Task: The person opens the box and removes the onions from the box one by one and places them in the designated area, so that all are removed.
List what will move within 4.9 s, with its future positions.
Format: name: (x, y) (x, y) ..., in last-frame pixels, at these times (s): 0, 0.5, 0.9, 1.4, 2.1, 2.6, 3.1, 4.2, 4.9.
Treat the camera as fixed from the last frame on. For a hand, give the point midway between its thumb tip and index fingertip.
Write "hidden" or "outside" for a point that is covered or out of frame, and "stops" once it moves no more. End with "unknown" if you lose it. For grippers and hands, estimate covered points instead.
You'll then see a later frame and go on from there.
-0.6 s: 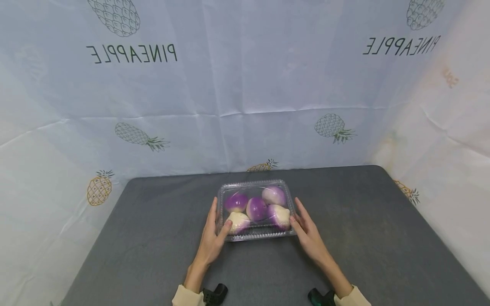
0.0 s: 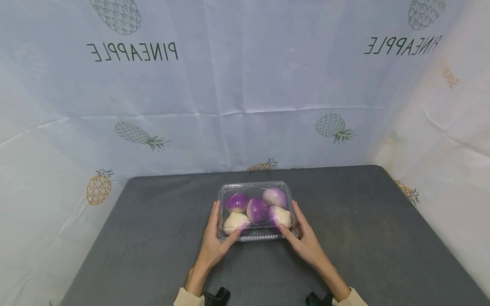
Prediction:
right hand: (287, 215) (283, 222) (283, 222) (284, 220) (287, 219) (289, 220) (291, 221) stops

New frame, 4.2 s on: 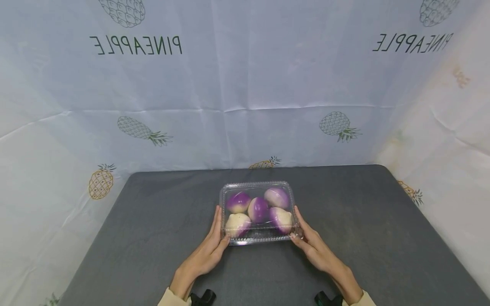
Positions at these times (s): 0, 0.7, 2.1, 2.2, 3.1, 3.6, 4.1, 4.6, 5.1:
clear plastic clamshell box: (259, 213) (258, 213) (258, 219) (259, 220) (259, 227) stops
deep purple and cream onion: (281, 220) (281, 220) (281, 227) (281, 228) (282, 235) (284, 239) (284, 241) (285, 243) (285, 247)
pale lilac onion: (276, 199) (275, 199) (277, 205) (277, 205) (279, 211) (280, 214) (280, 214) (281, 217) (281, 221)
left hand: (223, 223) (223, 223) (221, 226) (221, 228) (222, 232) (224, 238) (231, 235) (230, 242) (230, 244)
right hand: (295, 223) (294, 223) (293, 238) (291, 242) (295, 247) (296, 242) (298, 230) (298, 206) (302, 191)

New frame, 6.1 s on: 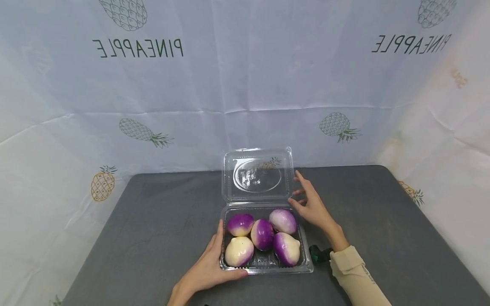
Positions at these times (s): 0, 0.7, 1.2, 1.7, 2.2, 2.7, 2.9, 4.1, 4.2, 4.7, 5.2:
deep purple and cream onion: (286, 248) (286, 248) (286, 248) (286, 248) (286, 248) (286, 248) (288, 248) (288, 247) (288, 247) (288, 244) (289, 236)
right hand: (294, 188) (292, 196) (293, 204) (294, 216) (289, 237) (285, 249) (284, 252) (282, 249) (282, 248) (285, 247) (292, 238)

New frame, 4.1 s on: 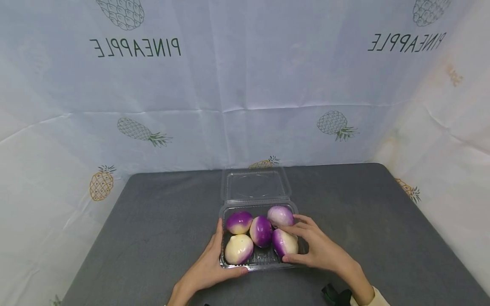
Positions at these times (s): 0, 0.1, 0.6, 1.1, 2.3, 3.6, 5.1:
deep purple and cream onion: (286, 244) (286, 244) (285, 242) (286, 233) (296, 228) (322, 210) (329, 215)
right hand: (280, 246) (280, 246) (283, 245) (290, 236) (296, 230) (321, 212) (330, 217)

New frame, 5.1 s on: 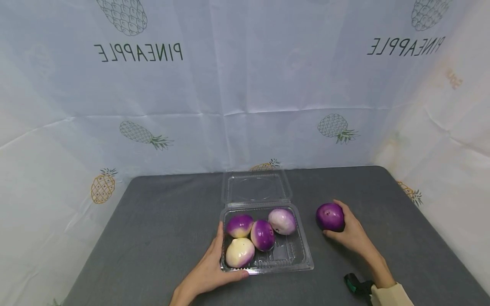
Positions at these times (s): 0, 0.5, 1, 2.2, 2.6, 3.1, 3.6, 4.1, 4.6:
right hand: (331, 220) (331, 220) (335, 217) (296, 220) (287, 222) (280, 228) (281, 226) (281, 226) (284, 223)

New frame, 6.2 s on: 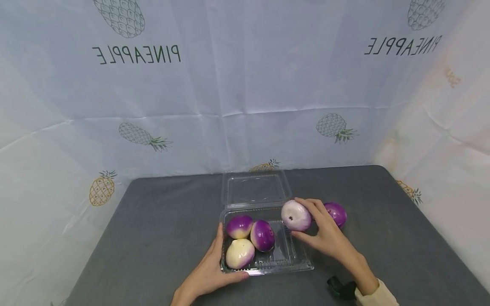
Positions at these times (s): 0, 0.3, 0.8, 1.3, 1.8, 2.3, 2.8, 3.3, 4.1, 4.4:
pale lilac onion: (296, 216) (305, 212) (330, 204) (349, 200) (358, 201) (362, 205) (361, 211) stops
right hand: (295, 219) (304, 215) (331, 206) (351, 203) (361, 201) (365, 206) (363, 212) (363, 216) (363, 215) (366, 212)

